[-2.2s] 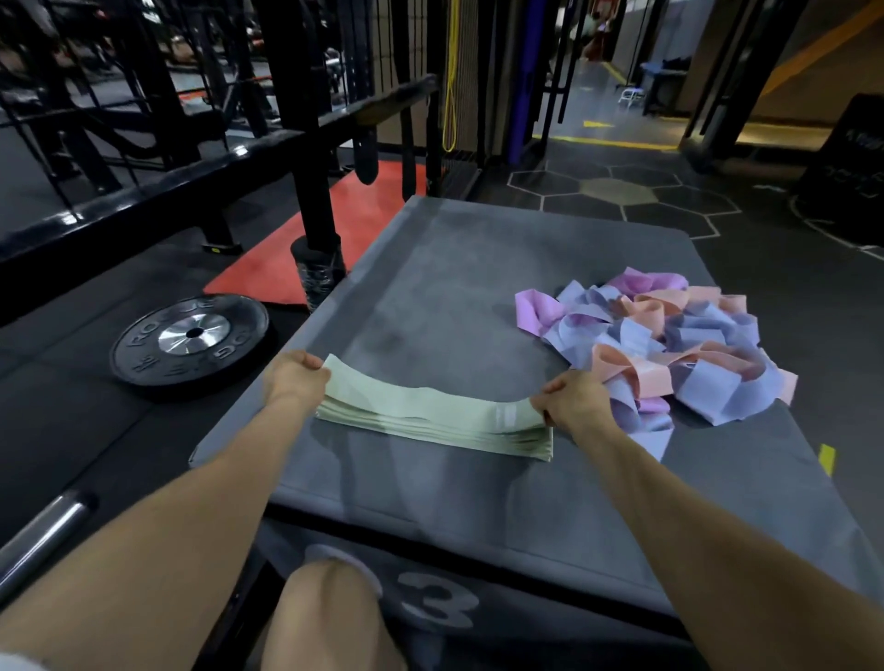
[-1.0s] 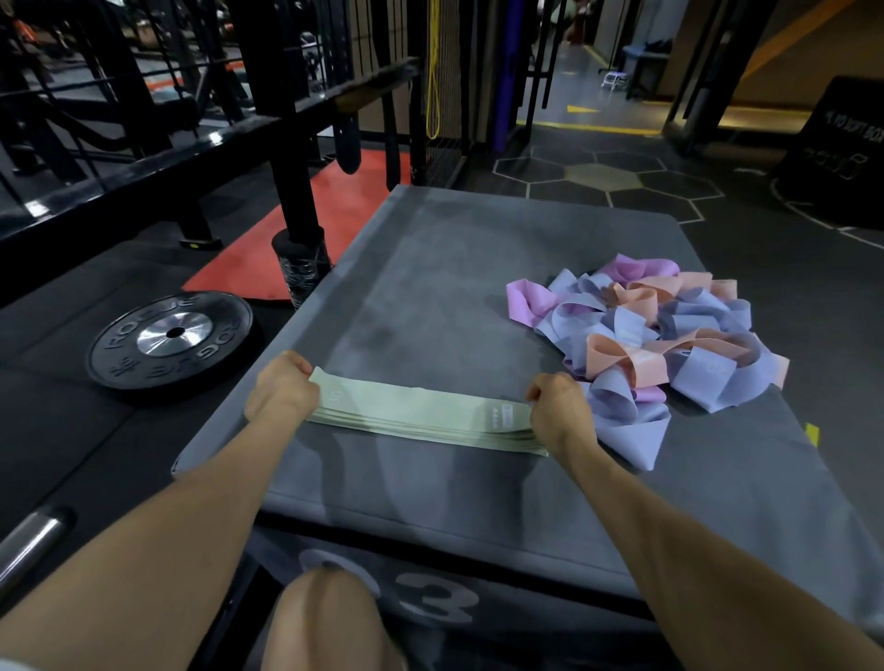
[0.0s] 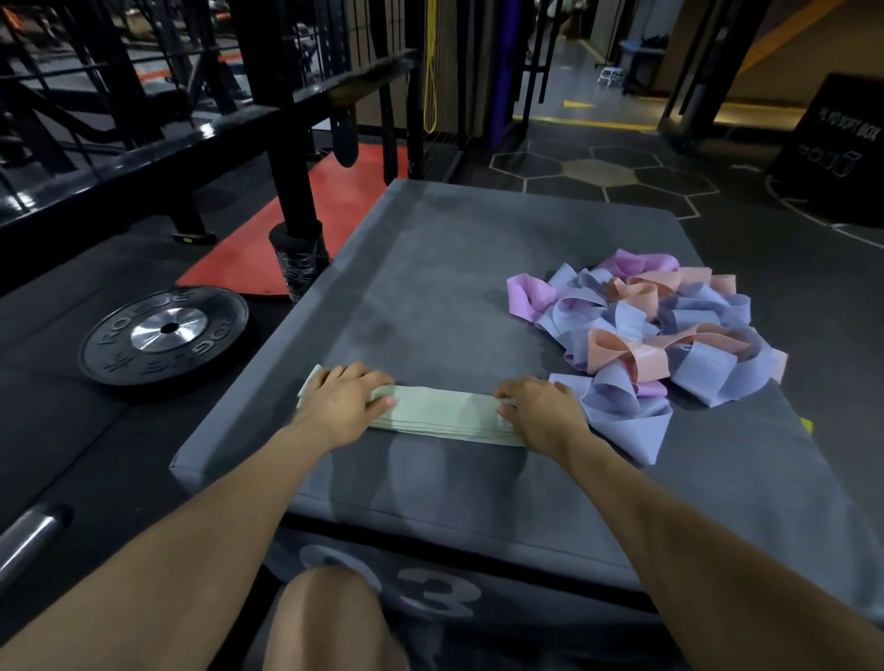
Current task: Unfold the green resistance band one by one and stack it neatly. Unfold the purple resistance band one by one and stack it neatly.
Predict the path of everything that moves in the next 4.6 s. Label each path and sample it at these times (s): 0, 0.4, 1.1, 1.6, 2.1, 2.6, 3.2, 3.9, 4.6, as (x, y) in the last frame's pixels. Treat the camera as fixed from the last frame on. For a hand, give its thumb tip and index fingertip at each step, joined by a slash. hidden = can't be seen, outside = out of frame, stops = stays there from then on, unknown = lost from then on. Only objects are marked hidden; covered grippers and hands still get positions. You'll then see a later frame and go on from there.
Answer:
green resistance band: (428, 405) (409, 400) (396, 402) (399, 403) (410, 403) (433, 396) stops
lavender resistance band: (624, 421) (624, 421) (624, 421) (624, 421) (624, 421) (624, 421) (624, 421) (625, 430) (605, 330)
left hand: (393, 392)/(394, 376) (345, 427)/(353, 356) (345, 427)/(347, 358) (342, 421)/(344, 359) (325, 425)/(348, 374) (404, 400)/(413, 357) (620, 366)/(630, 344) (615, 420)/(632, 360) (585, 275)/(583, 273)
right hand: (504, 399)/(498, 395) (404, 426)/(414, 370) (389, 434)/(398, 376) (394, 432)/(407, 382) (411, 429)/(420, 384) (465, 402)/(467, 375) (702, 380)/(692, 379) (668, 391)/(675, 342) (690, 293)/(678, 285)

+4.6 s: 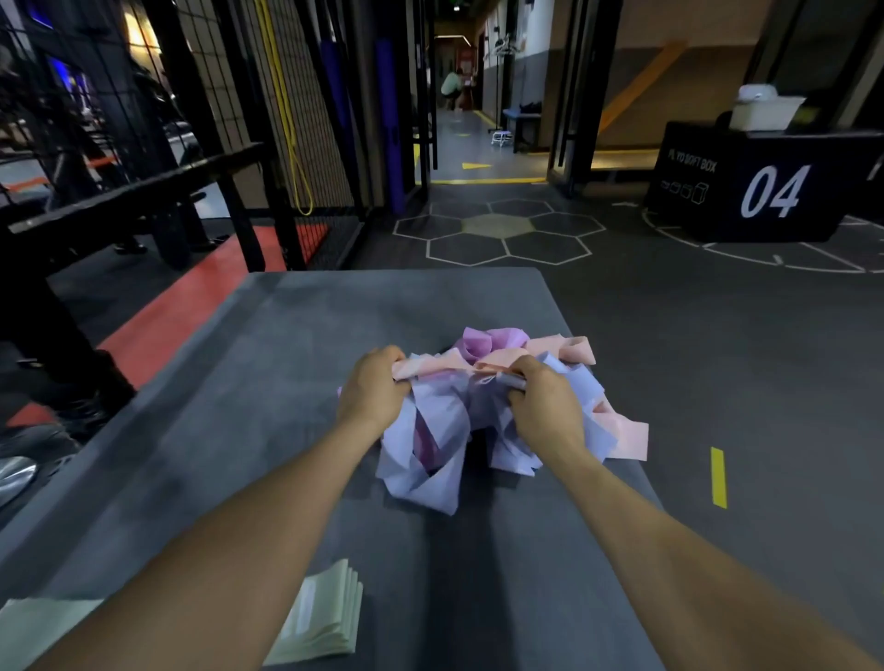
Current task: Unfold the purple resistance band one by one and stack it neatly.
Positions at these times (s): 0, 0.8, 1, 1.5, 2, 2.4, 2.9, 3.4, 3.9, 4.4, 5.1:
lavender resistance band: (425, 450) (392, 435) (415, 433) (502, 413) (540, 413) (472, 444) (448, 472) (465, 567) (454, 512) (401, 518) (317, 508)
left hand: (405, 379)/(401, 378) (413, 364)/(398, 350) (411, 356)/(398, 350) (512, 349)/(507, 323) (523, 317)/(523, 324) (473, 303)/(519, 299) (448, 337)/(475, 327) (448, 391)/(427, 424) (365, 413)/(348, 425) (283, 505)/(283, 453) (196, 476)/(183, 473)
right hand: (517, 384)/(504, 376) (414, 396)/(425, 388) (452, 389)/(450, 405) (561, 345)/(554, 345) (589, 331)/(591, 341) (518, 330)/(505, 324) (459, 341)/(494, 389) (525, 440)/(520, 458) (521, 475)/(566, 513) (557, 509)/(562, 514) (489, 475)/(490, 496)

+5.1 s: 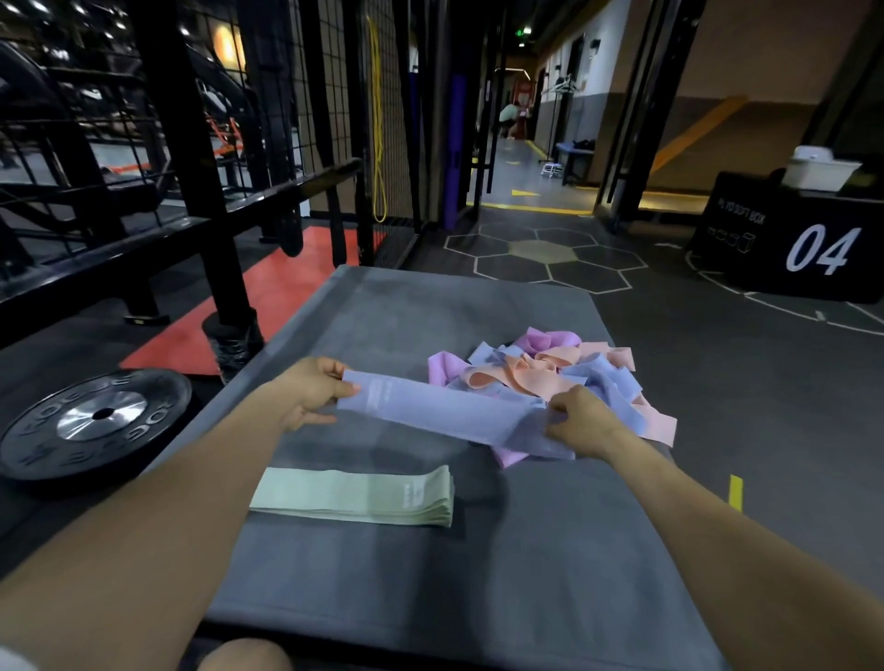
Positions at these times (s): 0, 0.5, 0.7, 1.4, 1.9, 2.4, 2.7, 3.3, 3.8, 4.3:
lavender resistance band: (449, 412) (411, 396) (383, 395) (342, 430) (343, 427) (350, 427) stops
lavender resistance band: hidden hidden hidden hidden hidden hidden (517, 403) (538, 416) (564, 398) (576, 369)
left hand: (358, 388)/(353, 383) (310, 362)/(309, 348) (282, 375)/(282, 364) (249, 418)/(252, 409) (248, 415)/(253, 409) (300, 394)/(305, 384) (444, 396)/(446, 384) (504, 423)/(506, 404) (499, 407)/(494, 387) (532, 373)/(527, 364)
right hand: (557, 420)/(557, 432) (520, 411)/(520, 411) (490, 412)/(494, 404) (440, 429)/(446, 424) (441, 429)/(446, 418) (460, 412)/(459, 415) (543, 412)/(538, 403) (552, 436)/(551, 414) (594, 382)/(584, 385) (598, 350)/(599, 360)

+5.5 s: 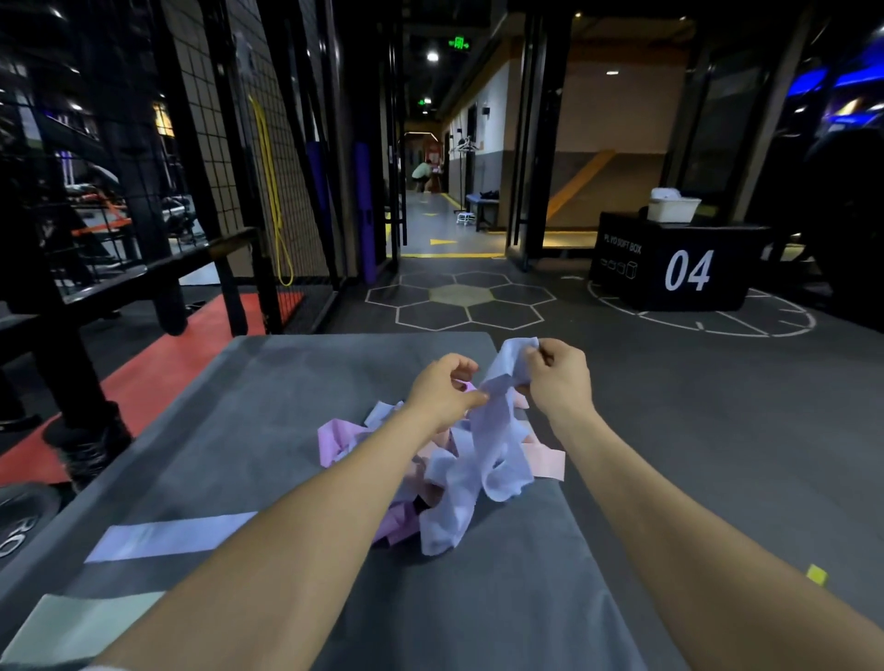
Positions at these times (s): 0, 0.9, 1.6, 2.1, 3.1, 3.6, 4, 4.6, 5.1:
lavender resistance band: (490, 415) (405, 434) (376, 456) (414, 481) (413, 470) (396, 471) (378, 485) (377, 494) (431, 492)
left hand: (486, 392)/(476, 368) (402, 375)/(412, 364) (334, 391)/(349, 386) (397, 396)/(411, 381) (371, 369)/(376, 379) (292, 414)/(301, 416) (277, 440)/(278, 451) (282, 424)/(285, 432) (411, 392)/(410, 385)
right hand: (534, 352)/(535, 372) (408, 356)/(428, 380) (398, 417)/(403, 435) (429, 371)/(427, 379) (406, 478)/(404, 461) (416, 481)/(449, 497) (400, 483)/(438, 493) (396, 514)/(418, 515) (406, 428)/(415, 424)

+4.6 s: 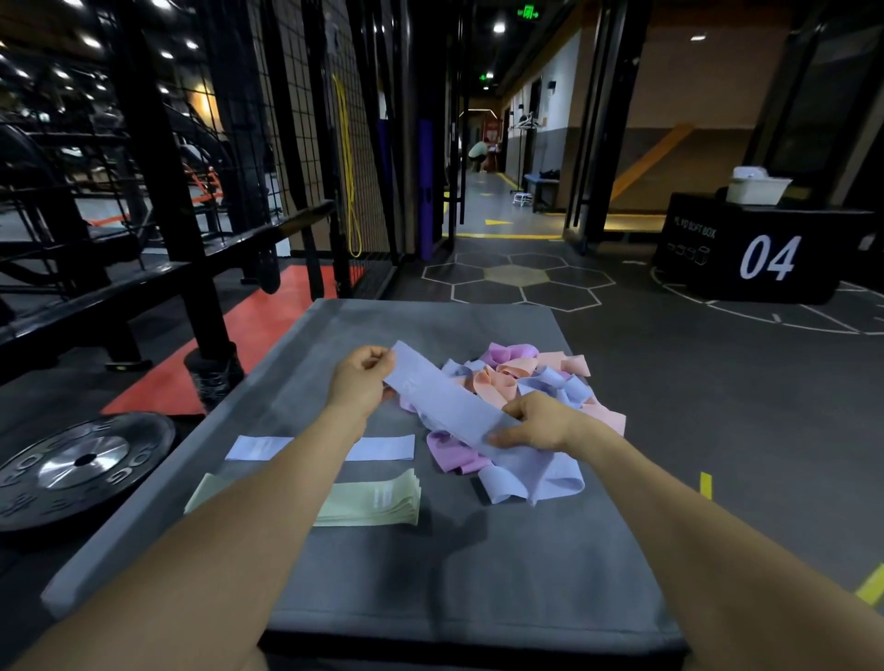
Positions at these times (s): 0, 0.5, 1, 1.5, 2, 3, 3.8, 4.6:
lavender resistance band: (467, 418) (525, 414) (526, 367) (440, 397) (319, 427) (311, 437) stops
left hand: (391, 355)/(395, 360) (504, 332)/(504, 325) (506, 384)/(498, 388) (367, 415)/(352, 415) (247, 417)/(247, 418) (243, 429)/(233, 437) (229, 436)/(231, 439) (240, 428)/(231, 434)
right hand: (483, 435)/(499, 440) (499, 361)/(507, 358) (566, 313)/(576, 317) (550, 367)/(553, 369) (439, 419)/(438, 423) (411, 432)/(418, 437) (416, 433)/(425, 438) (424, 434)/(424, 441)

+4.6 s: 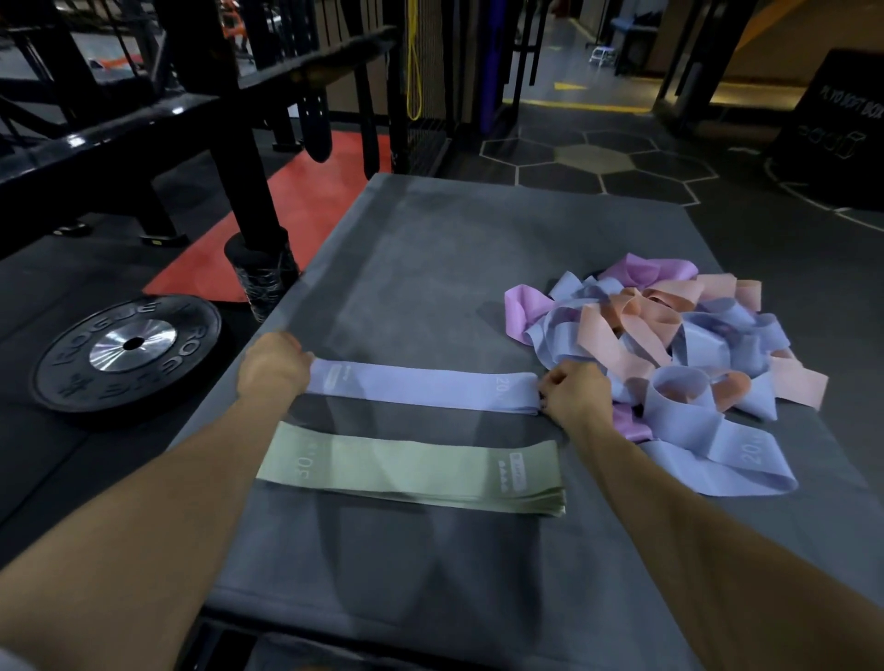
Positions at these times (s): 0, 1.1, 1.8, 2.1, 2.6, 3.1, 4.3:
lavender resistance band: (707, 443) (703, 451) (761, 400) (721, 394) (796, 333) (803, 336) (527, 357)
left hand: (305, 351)/(294, 356) (671, 420)/(670, 387) (714, 276)/(725, 301) (712, 263)/(735, 261) (749, 330)/(738, 314) (825, 304)/(748, 301) (471, 363)/(451, 364)
right hand: (549, 381)/(545, 387) (740, 431)/(741, 445) (738, 295)/(735, 302) (739, 269)/(729, 273) outside outside (655, 327)/(638, 337)

